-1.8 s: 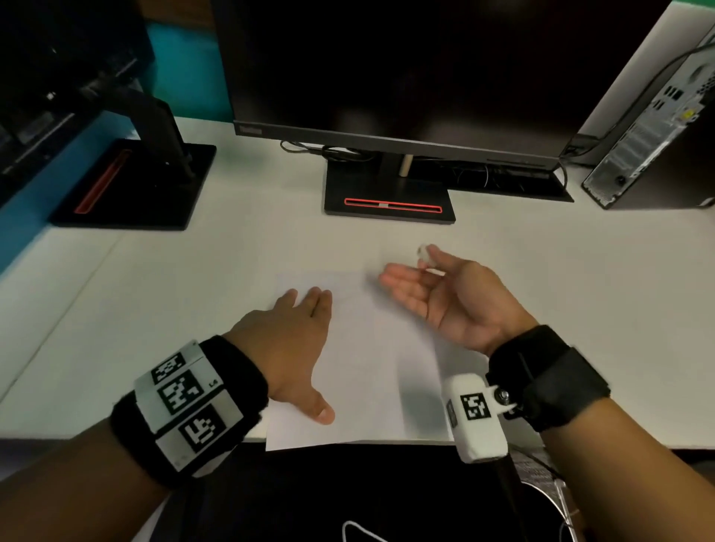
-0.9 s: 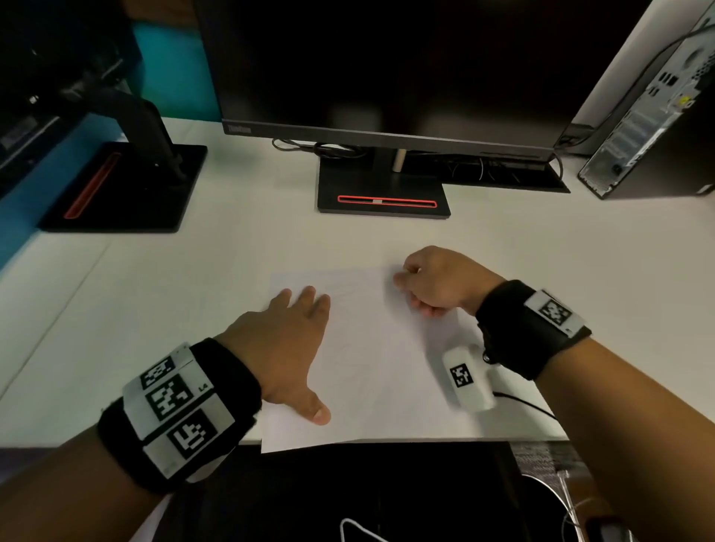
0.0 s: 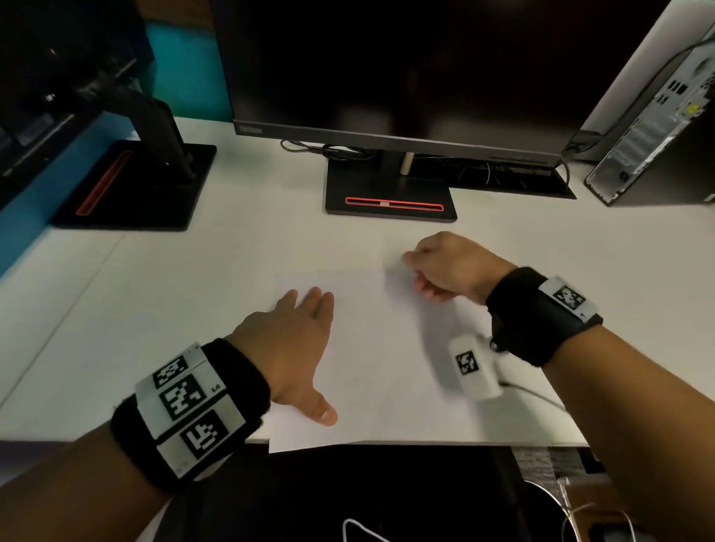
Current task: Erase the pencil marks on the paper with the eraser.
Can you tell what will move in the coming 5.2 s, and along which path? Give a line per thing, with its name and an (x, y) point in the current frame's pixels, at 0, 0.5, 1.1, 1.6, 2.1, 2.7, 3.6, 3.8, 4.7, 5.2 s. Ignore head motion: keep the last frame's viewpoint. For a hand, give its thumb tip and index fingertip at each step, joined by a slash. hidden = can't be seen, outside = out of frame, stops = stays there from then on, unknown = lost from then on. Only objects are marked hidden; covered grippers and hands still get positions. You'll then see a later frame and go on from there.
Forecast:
white sheet of paper: (370, 355) (370, 355) (370, 355) (370, 355) (370, 355) (370, 355) (370, 355) (366, 350) (372, 340) (370, 336)
left hand: (330, 419)/(330, 292) (331, 421)/(337, 295) (342, 397)/(334, 308) (344, 396)/(331, 297) (343, 395)/(333, 292) (344, 395)/(333, 289) (345, 395)/(327, 288) (345, 396)/(336, 288) (334, 346)/(343, 266) (336, 348)/(345, 266)
right hand: (409, 257)/(417, 277) (468, 237)/(460, 238) (378, 300)/(399, 319) (374, 295)/(394, 316) (376, 276)/(396, 300) (370, 272)/(391, 294) (366, 267)/(390, 286) (359, 274)/(376, 295) (358, 273)/(376, 295) (356, 281)/(376, 303)

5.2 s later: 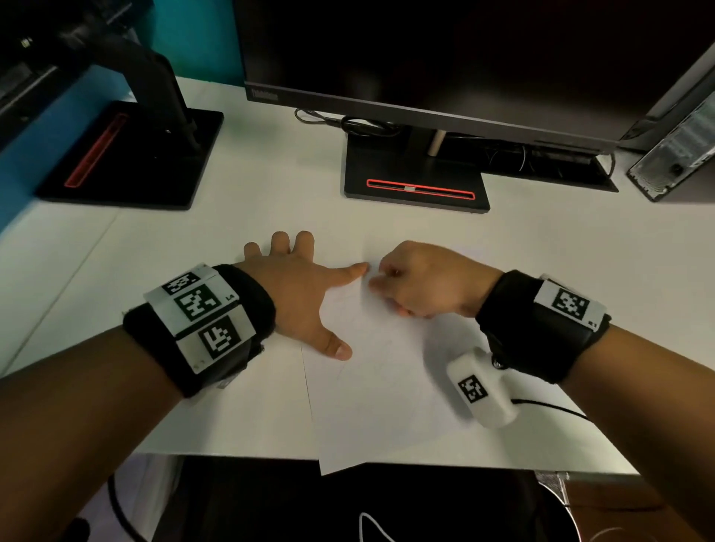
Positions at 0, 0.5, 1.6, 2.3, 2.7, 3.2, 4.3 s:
left hand: (355, 354)/(366, 259) (355, 354)/(364, 260) (351, 350)/(345, 263) (350, 353)/(341, 263) (350, 353)/(341, 267) (350, 355)/(333, 289) (350, 355)/(340, 272)
right hand: (378, 277)/(399, 303) (375, 256)/(397, 284) (366, 256)/(386, 284) (340, 283)/(364, 309) (342, 285)/(361, 309) (325, 309)/(337, 328) (338, 283)/(356, 308)

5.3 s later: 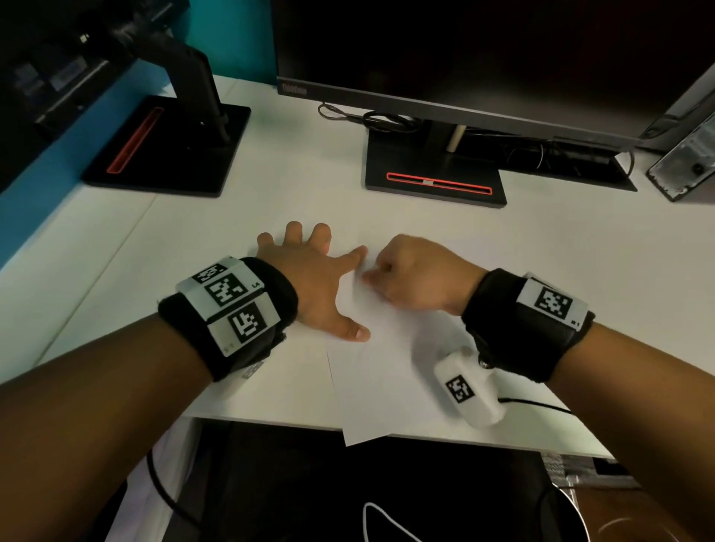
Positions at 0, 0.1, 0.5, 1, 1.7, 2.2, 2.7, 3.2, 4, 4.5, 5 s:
left hand: (368, 334)/(361, 247) (369, 335)/(362, 247) (369, 335)/(361, 247) (370, 353)/(356, 261) (370, 356)/(351, 260) (372, 356)/(351, 260) (371, 356)/(350, 259) (373, 356)/(352, 260) (373, 357)/(352, 260) (374, 357)/(353, 260) (381, 357)/(396, 253)
right hand: (366, 270)/(392, 297) (360, 286)/(390, 309) (376, 273)/(401, 298) (379, 270)/(404, 298) (353, 295)/(386, 314) (372, 279)/(403, 299) (378, 283)/(407, 302) (381, 285)/(413, 305) (392, 291)/(425, 308) (397, 308)/(432, 323) (415, 297)/(443, 317)

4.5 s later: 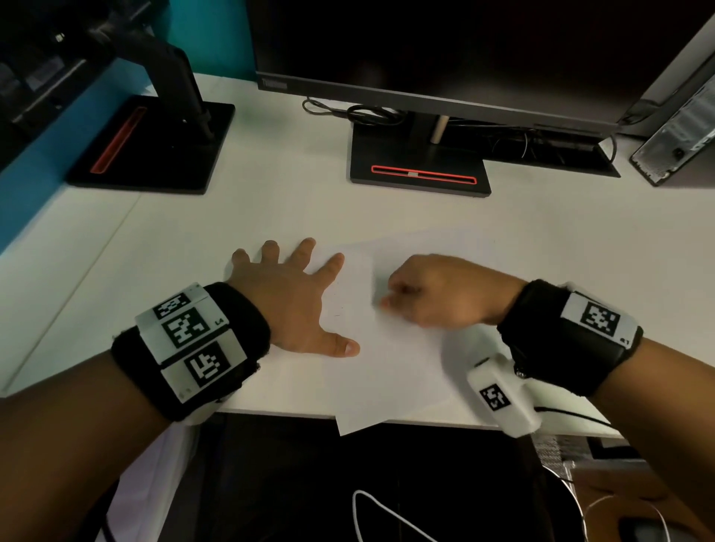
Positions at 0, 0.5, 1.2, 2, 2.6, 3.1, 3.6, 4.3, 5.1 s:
small white eraser: hidden (402, 281) (388, 321) hidden hidden hidden hidden (410, 300) (421, 305)
left hand: (359, 345)/(338, 252) (367, 345)/(380, 242) (363, 382)/(376, 264) (363, 382)/(376, 265) (362, 383)/(374, 268) (362, 382)/(374, 269) (363, 383)/(376, 263) (365, 386)/(391, 273) (369, 385)/(390, 271)
right hand: (382, 297)/(417, 310) (400, 285)/(427, 304) (385, 325)/(418, 333) (380, 293)/(407, 304) (355, 318)/(365, 329) (350, 325)/(364, 335) (372, 312)/(406, 326) (403, 302)/(438, 314) (418, 304)/(455, 315)

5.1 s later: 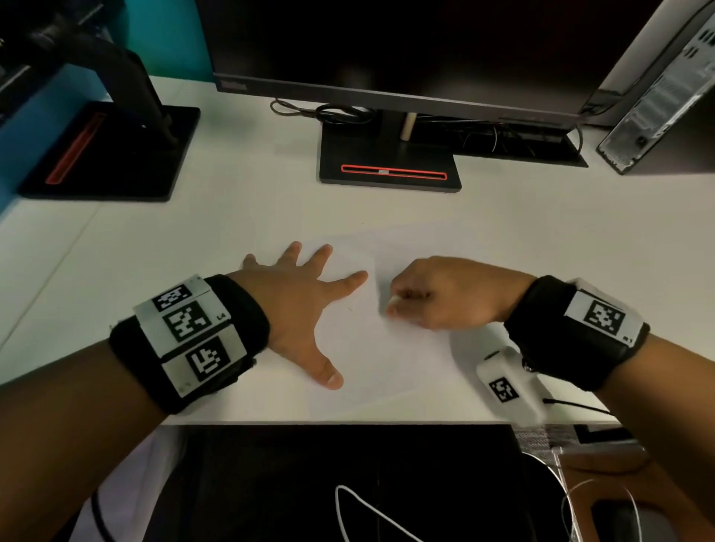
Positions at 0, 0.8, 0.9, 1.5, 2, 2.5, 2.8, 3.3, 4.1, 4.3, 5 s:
small white eraser: (392, 303) hidden hidden hidden (345, 357) (348, 342) (350, 333) (362, 341) hidden hidden (402, 338)
left hand: (340, 387)/(361, 271) (339, 386)/(360, 270) (340, 387)/(361, 270) (336, 391)/(362, 269) (332, 401)/(363, 271) stops
right hand: (389, 302)/(426, 312) (381, 274)/(415, 288) (376, 285)/(410, 297) (366, 305)/(399, 317) (342, 357)/(376, 372) (357, 325)/(389, 340) (347, 331)/(385, 344) (357, 342)/(395, 355) (391, 312)/(425, 328) (381, 335)/(418, 350) (398, 339)/(436, 353)

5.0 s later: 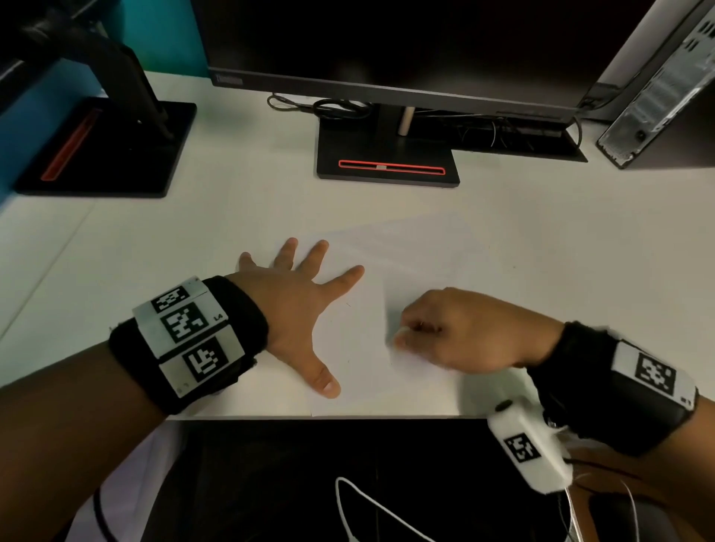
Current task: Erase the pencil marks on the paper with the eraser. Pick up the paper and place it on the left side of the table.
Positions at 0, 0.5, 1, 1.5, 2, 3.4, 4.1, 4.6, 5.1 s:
white sheet of paper: (378, 303) (378, 303) (378, 303) (378, 303) (388, 306) (522, 153) (543, 68) (515, 115) (522, 152)
small white eraser: (399, 333) (407, 323) (419, 319) (431, 316) (487, 285) (638, 167) (688, 118) (656, 139) (659, 147)
left hand: (332, 399)/(357, 266) (332, 398)/(357, 267) (333, 400)/(358, 268) (333, 400)/(358, 268) (343, 290)/(352, 232) (418, 96)/(406, 47) (419, 97)/(406, 52) (461, 131)/(394, 118) (480, 230)/(411, 52)
right hand: (395, 335)/(433, 348) (402, 325)/(437, 340) (407, 337)/(444, 352) (424, 320)/(458, 335) (480, 285)/(490, 315) (645, 163)/(614, 177) (706, 122)/(669, 120) (660, 145)/(635, 140) (662, 155)/(643, 150)

